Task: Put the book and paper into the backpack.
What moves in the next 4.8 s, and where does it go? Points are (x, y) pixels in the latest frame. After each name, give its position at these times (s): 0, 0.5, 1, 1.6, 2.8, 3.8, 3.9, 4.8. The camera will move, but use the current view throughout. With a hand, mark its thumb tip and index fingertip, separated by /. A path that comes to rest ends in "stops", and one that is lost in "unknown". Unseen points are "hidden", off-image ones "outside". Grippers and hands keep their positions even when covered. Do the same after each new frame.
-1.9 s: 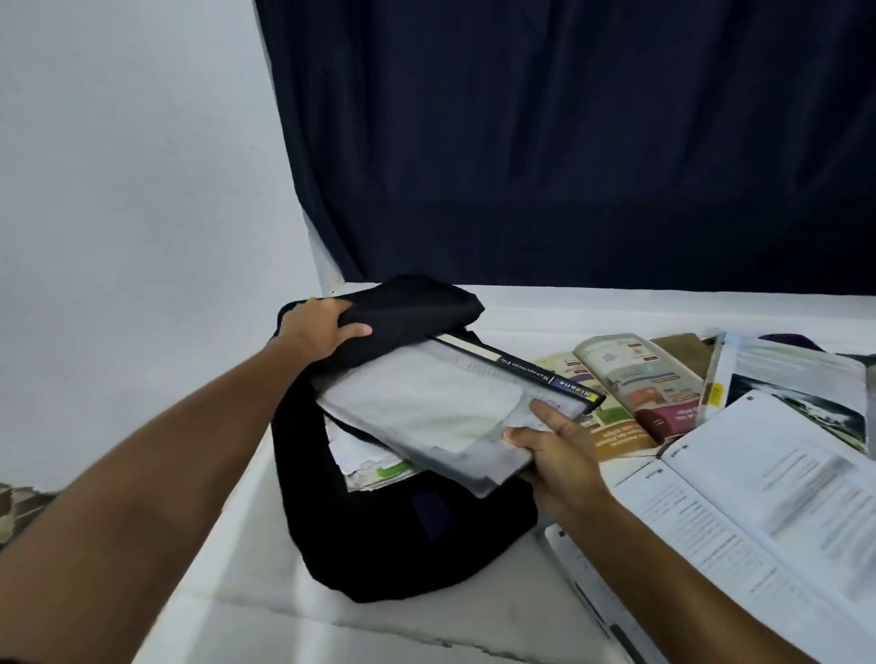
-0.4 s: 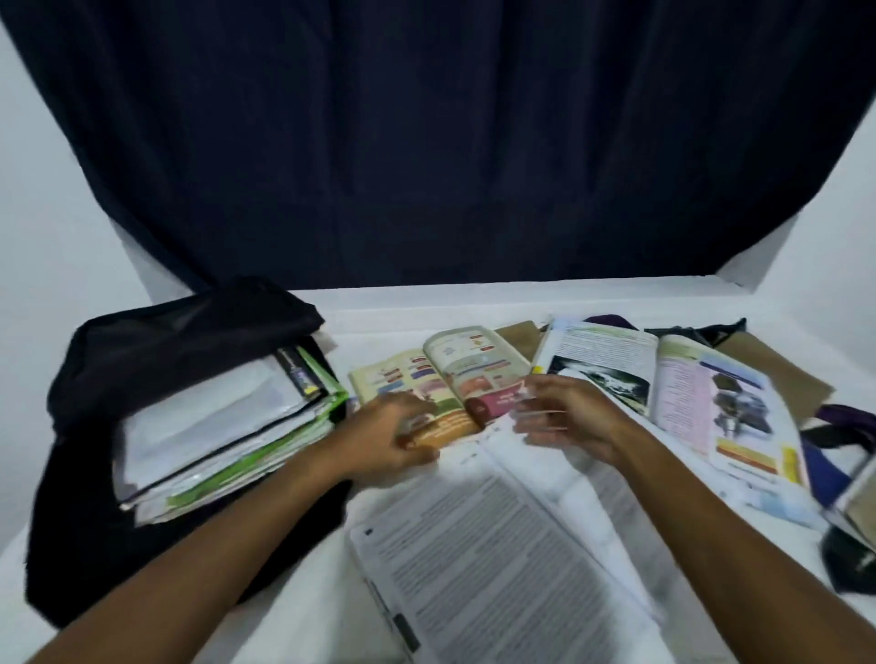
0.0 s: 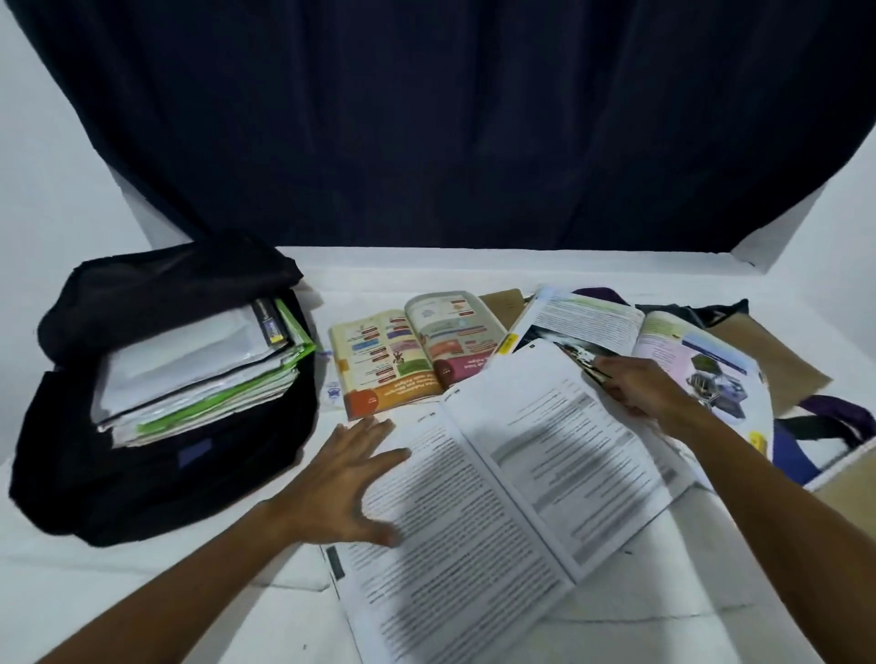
OMG Modul workbook: (504, 486) (506, 495) (483, 501) (434, 539) (446, 426) (290, 381) (253, 383) (227, 396)
left hand: (402, 534)/(409, 444) (390, 549)/(394, 453) (383, 412)/(404, 417) (311, 473)/(326, 475) (359, 447)/(318, 396) (203, 424)/(173, 362) (157, 420)/(137, 367) (144, 377)/(122, 361)
right hand: (594, 359)/(591, 378) (602, 395)/(581, 344) (488, 366)/(462, 313) (433, 459)/(442, 416) (501, 430)/(466, 354) (315, 350)/(304, 292) (277, 351)/(278, 307) (206, 479)/(177, 384)

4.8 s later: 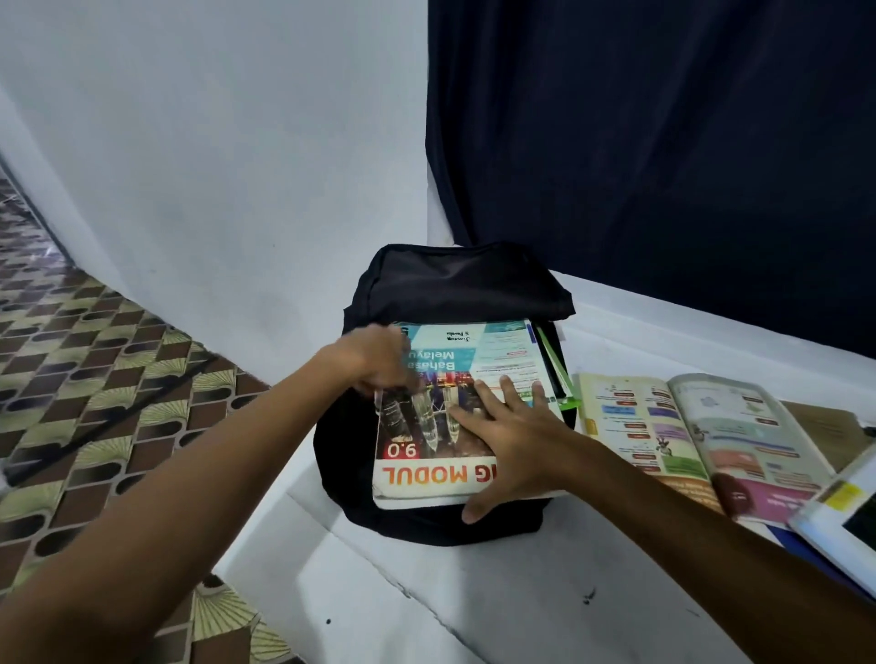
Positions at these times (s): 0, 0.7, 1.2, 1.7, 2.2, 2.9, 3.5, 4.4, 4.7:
OMG Modul workbook: (458, 408) (456, 349) (449, 334) (464, 337) stops
Bahasa Melayu textbook: (846, 513) (846, 513) (846, 513) (846, 513) outside outside outside (644, 391) (472, 406)
black backpack: (445, 397) (443, 389) (446, 389) (457, 410) stops
left hand: (425, 380)/(406, 355) (458, 253)/(459, 231) (456, 264)/(459, 235) (691, 380)/(677, 347) outside outside outside (621, 425)/(604, 360) (433, 448)/(418, 397)
right hand: (462, 516)/(450, 399) (451, 417)/(440, 344) (447, 380)/(441, 318) (735, 434)/(729, 414) outside outside outside (772, 453)/(752, 388) (561, 440)/(543, 389)

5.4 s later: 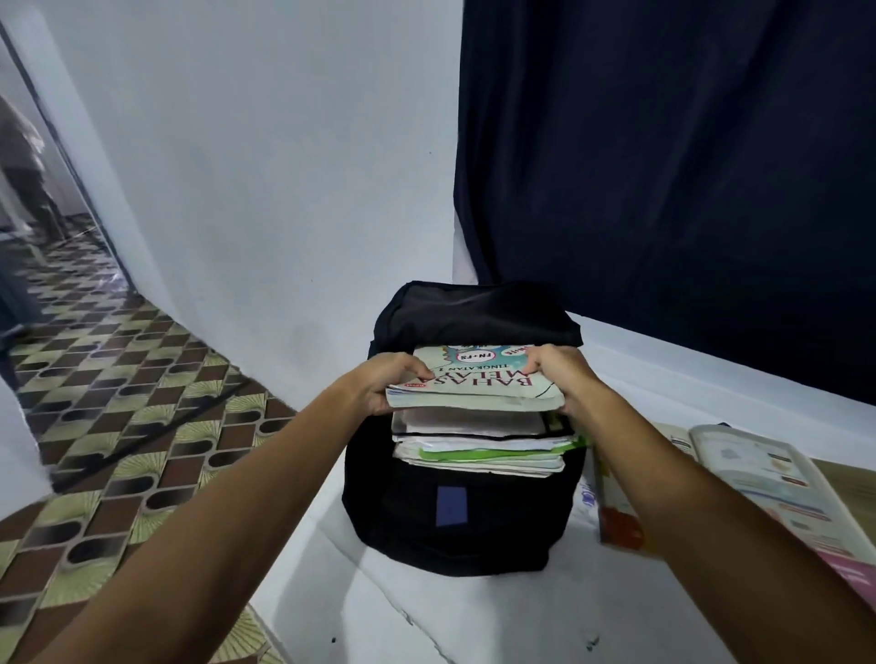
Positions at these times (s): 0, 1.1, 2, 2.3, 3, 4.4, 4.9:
Bahasa Melayu textbook: (475, 375) (465, 356) (467, 370) stops
small Matematik book: (732, 486) (732, 486) (732, 486) (716, 499) (728, 504) (676, 486) (663, 481)
left hand: (430, 383)/(439, 378) (491, 296)/(487, 267) (670, 449)/(659, 400) (708, 527)/(632, 468) (644, 461)/(650, 463) (639, 455)/(636, 457) (660, 515)/(622, 465)
right hand: (529, 377)/(517, 366) (433, 402)/(447, 358) (734, 449)/(727, 437) (860, 536)/(865, 508) outside (750, 526)/(750, 486) (702, 523)/(701, 489)

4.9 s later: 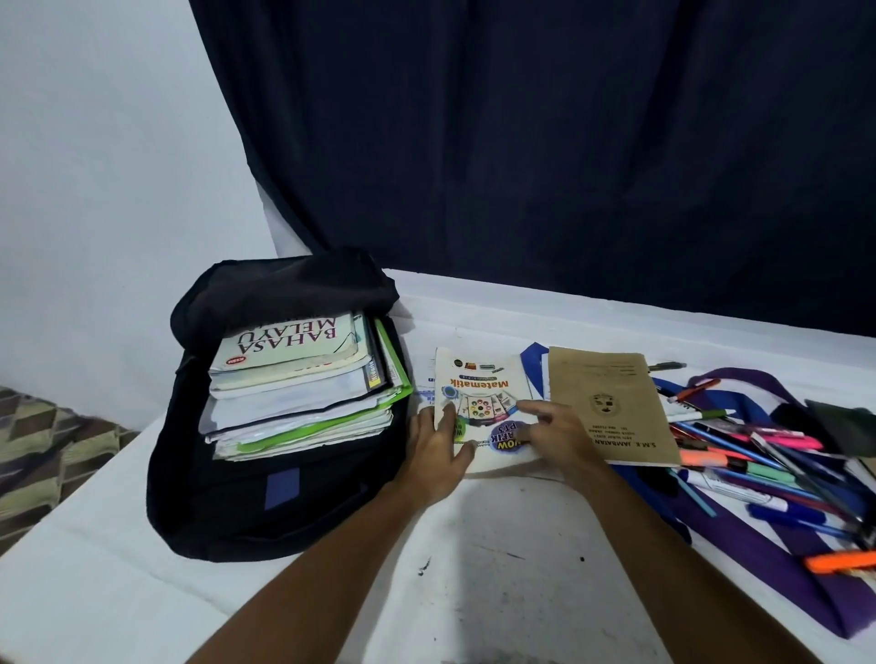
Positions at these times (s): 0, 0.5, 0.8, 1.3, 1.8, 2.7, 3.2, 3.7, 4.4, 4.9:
small Matematik book: (483, 407) (498, 394) (459, 331) (281, 385) (279, 346) (284, 319) (294, 327) stops
brown exercise book: (609, 405) (609, 405) (609, 405) (609, 405) (609, 405) (609, 405) (609, 405) (603, 412) (598, 408) (541, 572)
black backpack: (274, 411) (274, 411) (274, 411) (274, 411) (274, 411) (279, 396) (275, 403) (294, 403) stops
left hand: (476, 437)/(451, 402) (490, 423)/(466, 391) (442, 372)/(409, 336) (262, 397)/(252, 388) (265, 346)/(258, 347) (284, 268)/(287, 228) (324, 297)/(319, 254) (592, 419)/(560, 384) (598, 440)/(572, 418) (522, 613)/(557, 519)
right hand: (513, 433)/(512, 404) (517, 435)/(514, 390) (481, 380)/(478, 329) (299, 398)/(300, 368) (292, 346)/(296, 326) (266, 337)/(265, 320) (333, 335)/(324, 333) (654, 411)/(652, 397) (645, 445)/(635, 399) (627, 570)/(568, 536)

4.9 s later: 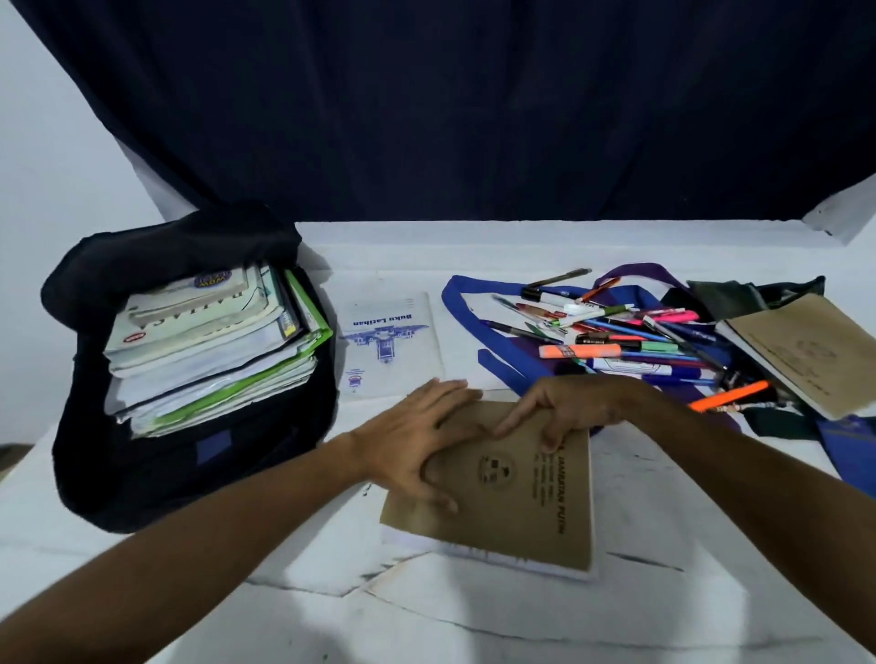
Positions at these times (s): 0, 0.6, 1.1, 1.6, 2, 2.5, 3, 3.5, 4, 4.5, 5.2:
brown exercise book: (493, 479) (461, 481) (461, 481) (461, 481) (461, 481) (461, 481) (461, 481) (461, 481) (461, 481) (461, 481) hidden
brown exercise book: (810, 353) (810, 353) (829, 353) (834, 356) (846, 344) (563, 380) (495, 480) hidden hidden hidden (444, 513)
brown exercise book: hidden outside outside outside outside outside outside outside outside outside (526, 432)
left hand: (458, 503)/(482, 421) (539, 440)/(537, 401) (778, 333)/(764, 293) (785, 364)/(767, 314) (805, 359)/(764, 319) (535, 350)/(520, 311) (464, 494)/(457, 433) (748, 447)/(760, 414) outside outside (468, 352)/(464, 328)
right hand: (541, 446)/(490, 431) (577, 405)/(560, 391) (868, 405)/outside (850, 391)/outside outside (617, 380)/(580, 339) (529, 419)/(487, 425) outside/(855, 403) outside outside (557, 410)/(515, 370)

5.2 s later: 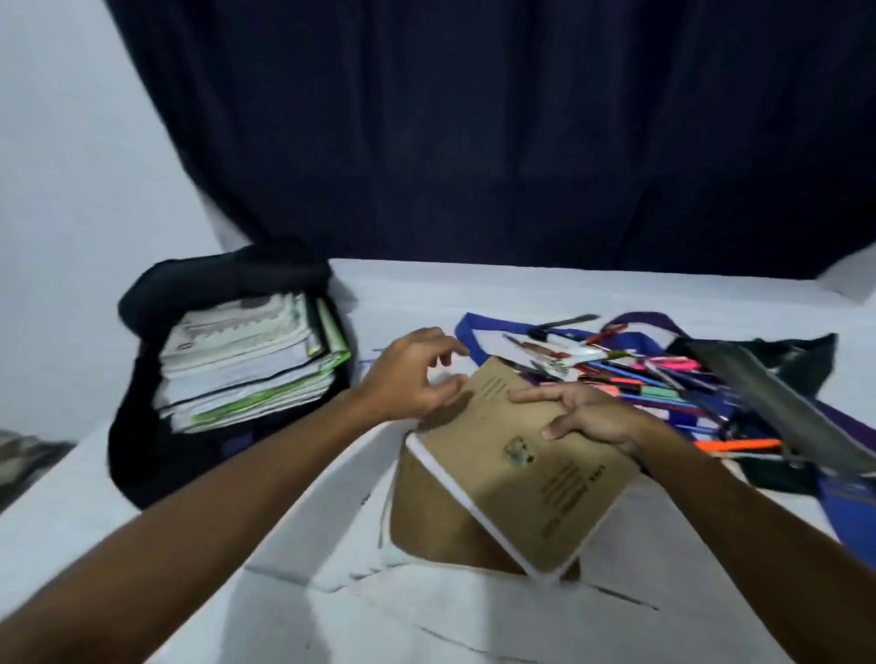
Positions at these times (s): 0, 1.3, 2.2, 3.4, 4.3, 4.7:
brown exercise book: (520, 463) (480, 465) (447, 408) (485, 335) (353, 361) (259, 337)
left hand: (463, 377)/(462, 356) (433, 451)/(433, 426) (422, 429)/(419, 368) (440, 382)/(370, 330) (282, 387)/(279, 328) (176, 319)/(174, 288)
right hand: (546, 439)/(509, 399) (552, 356)/(540, 348) (475, 422)/(463, 390) (489, 374)/(529, 322) (435, 344)/(412, 322) (320, 355)/(313, 322)

